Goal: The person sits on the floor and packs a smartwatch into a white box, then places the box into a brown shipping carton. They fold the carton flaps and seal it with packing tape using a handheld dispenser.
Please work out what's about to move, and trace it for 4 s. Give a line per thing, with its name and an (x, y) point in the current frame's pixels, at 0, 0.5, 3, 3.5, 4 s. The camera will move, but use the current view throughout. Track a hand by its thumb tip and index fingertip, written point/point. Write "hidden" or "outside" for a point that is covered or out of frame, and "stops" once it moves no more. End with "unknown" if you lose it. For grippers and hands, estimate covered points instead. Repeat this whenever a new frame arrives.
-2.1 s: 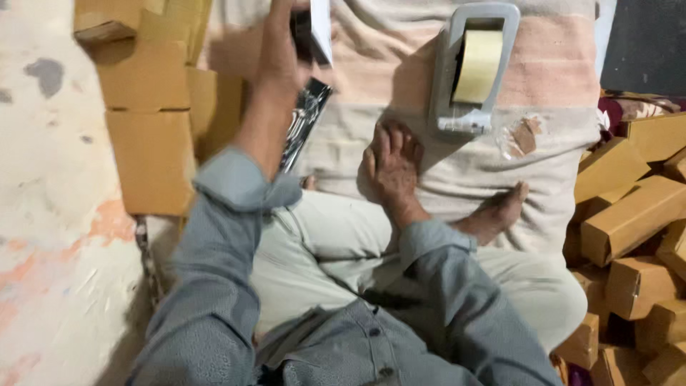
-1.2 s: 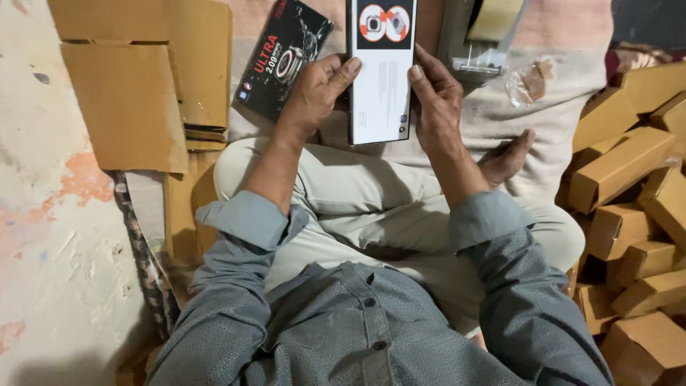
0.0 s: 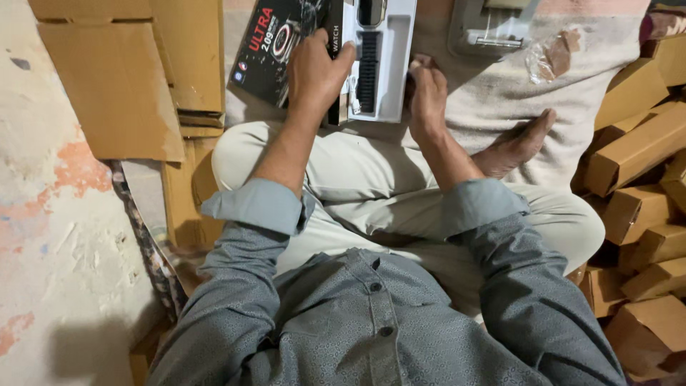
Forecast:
white box tray: (383, 56) (383, 64) (332, 19) (348, 3) outside
black watch strap: (368, 73) (371, 74) (326, 16) (337, 3) hidden
white charging cable: (355, 88) (358, 89) (309, 21) outside hidden
right hand: (417, 63)/(409, 60) (406, 67)/(405, 60) (348, 6)/outside (348, 20)/(369, 18) (364, 52)/(380, 24)

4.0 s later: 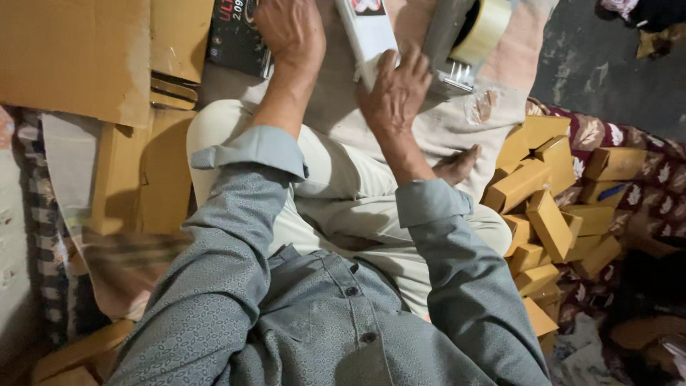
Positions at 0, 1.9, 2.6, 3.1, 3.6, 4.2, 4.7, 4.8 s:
white box tray: (370, 30) (312, 37) (326, 60) (337, 77) (344, 81) (349, 82) stops
smartwatch body: hidden (364, 3) (409, 84) (423, 70) (441, 100) (442, 94) (424, 90) (423, 90)
left hand: outside/(305, 5) outside unknown
right hand: (368, 82)/(393, 64) (349, 10)/outside (460, 78)/(412, 60) (485, 82)/(429, 59) (468, 83)/(413, 92) (476, 86)/(407, 88) (445, 86)/(422, 59) (424, 96)/(426, 60)

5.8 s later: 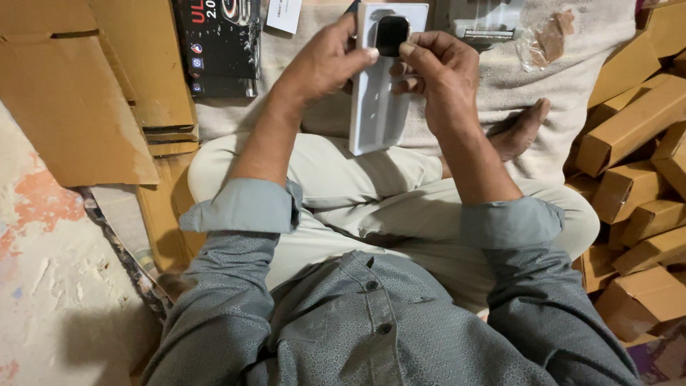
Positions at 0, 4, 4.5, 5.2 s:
white box tray: (384, 80) hidden hidden (357, 60)
white charging cable: (343, 41) (343, 41) (361, 26) (362, 55)
right hand: (409, 45)/(405, 42) (356, 45)/(370, 37) (361, 38)/(361, 34) (374, 72)/(372, 61)

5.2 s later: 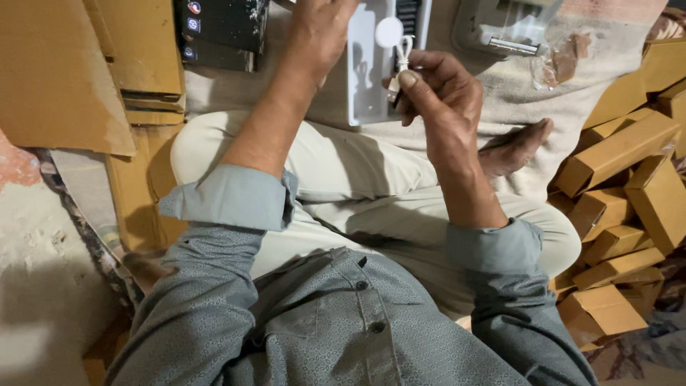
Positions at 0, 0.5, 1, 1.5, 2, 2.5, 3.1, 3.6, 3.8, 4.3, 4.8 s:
white box tray: (381, 56) (370, 36) (281, 1) (352, 25) (375, 47) (392, 53) (397, 55) (405, 37) (410, 30) (433, 17) (436, 37)
black watch strap: (407, 19) (392, 34) outside (371, 22) (390, 46) (409, 71) (400, 97) (393, 85) (393, 72) (405, 57) (397, 59)
white charging cable: (398, 54) (355, 55) outside (338, 49) (363, 70) (369, 68) hidden hidden hidden hidden hidden
white QR code leaflet: hidden hidden hidden (436, 37) (404, 49) (392, 58) (379, 75) (375, 54) (378, 39) (402, 16) (391, 38)
left hand: outside outside outside outside outside (400, 26)/outside (402, 46)/outside outside outside outside (411, 36)/outside
right hand: (407, 74)/(406, 61) (407, 58)/(417, 93) outside (434, 63)/(432, 74) (416, 67)/(421, 78) (402, 68)/(411, 77) (410, 64)/(409, 63) (428, 54)/(419, 53) (431, 47)/(421, 46) (449, 44)/(436, 42) (438, 56)/(426, 55)

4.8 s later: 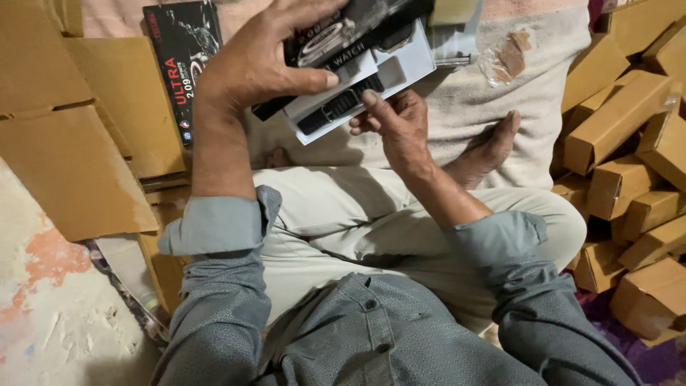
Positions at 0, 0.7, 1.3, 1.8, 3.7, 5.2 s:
black smartwatch box (printed lid): (343, 38) (367, 56) (367, 58) (366, 59) (323, 54) (323, 54)
white box tray: (364, 80) (389, 88) (375, 93) hidden hidden hidden
left hand: (332, 91)/(336, 2) (342, 102)/(357, 15) (350, 115)/(366, 8) (348, 116)/(389, 22) outside (326, 120)/(293, 89)
right hand: (369, 95)/(363, 96) (374, 97)/(365, 97) (369, 98)/(368, 81) (394, 79)/(381, 68) (318, 150)/(328, 143) (363, 105)/(363, 73)

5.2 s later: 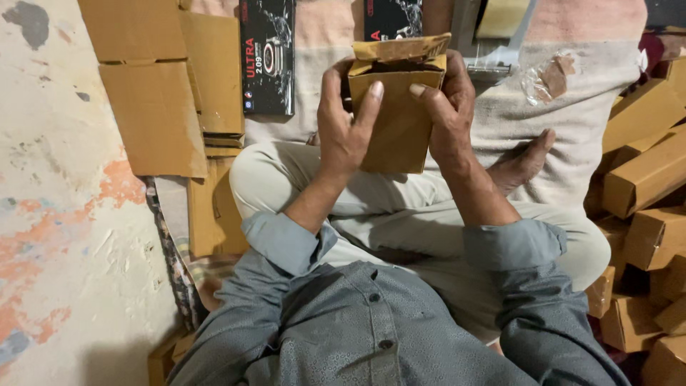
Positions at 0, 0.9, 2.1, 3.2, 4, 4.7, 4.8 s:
black smartwatch box (printed lid): (392, 19) (392, 19) (392, 19) (399, 61) outside (467, 1) (477, 26)
brown shipping carton: (397, 107) (405, 110) (320, 67) (329, 64) (328, 69) (319, 84) (316, 82)
left hand: (383, 94)/(357, 64) (392, 78)/(389, 70) outside/(282, 19) (300, 7)/(296, 28) (335, 27)/(320, 27) (312, 18)/(323, 21) (298, 14)/(318, 15)
right hand: (419, 85)/(424, 57) (443, 89)/(446, 46) (419, 75)/(412, 86) (384, 73)/(434, 39) (444, 14)/outside (459, 50)/(466, 16) (492, 66)/(480, 24)

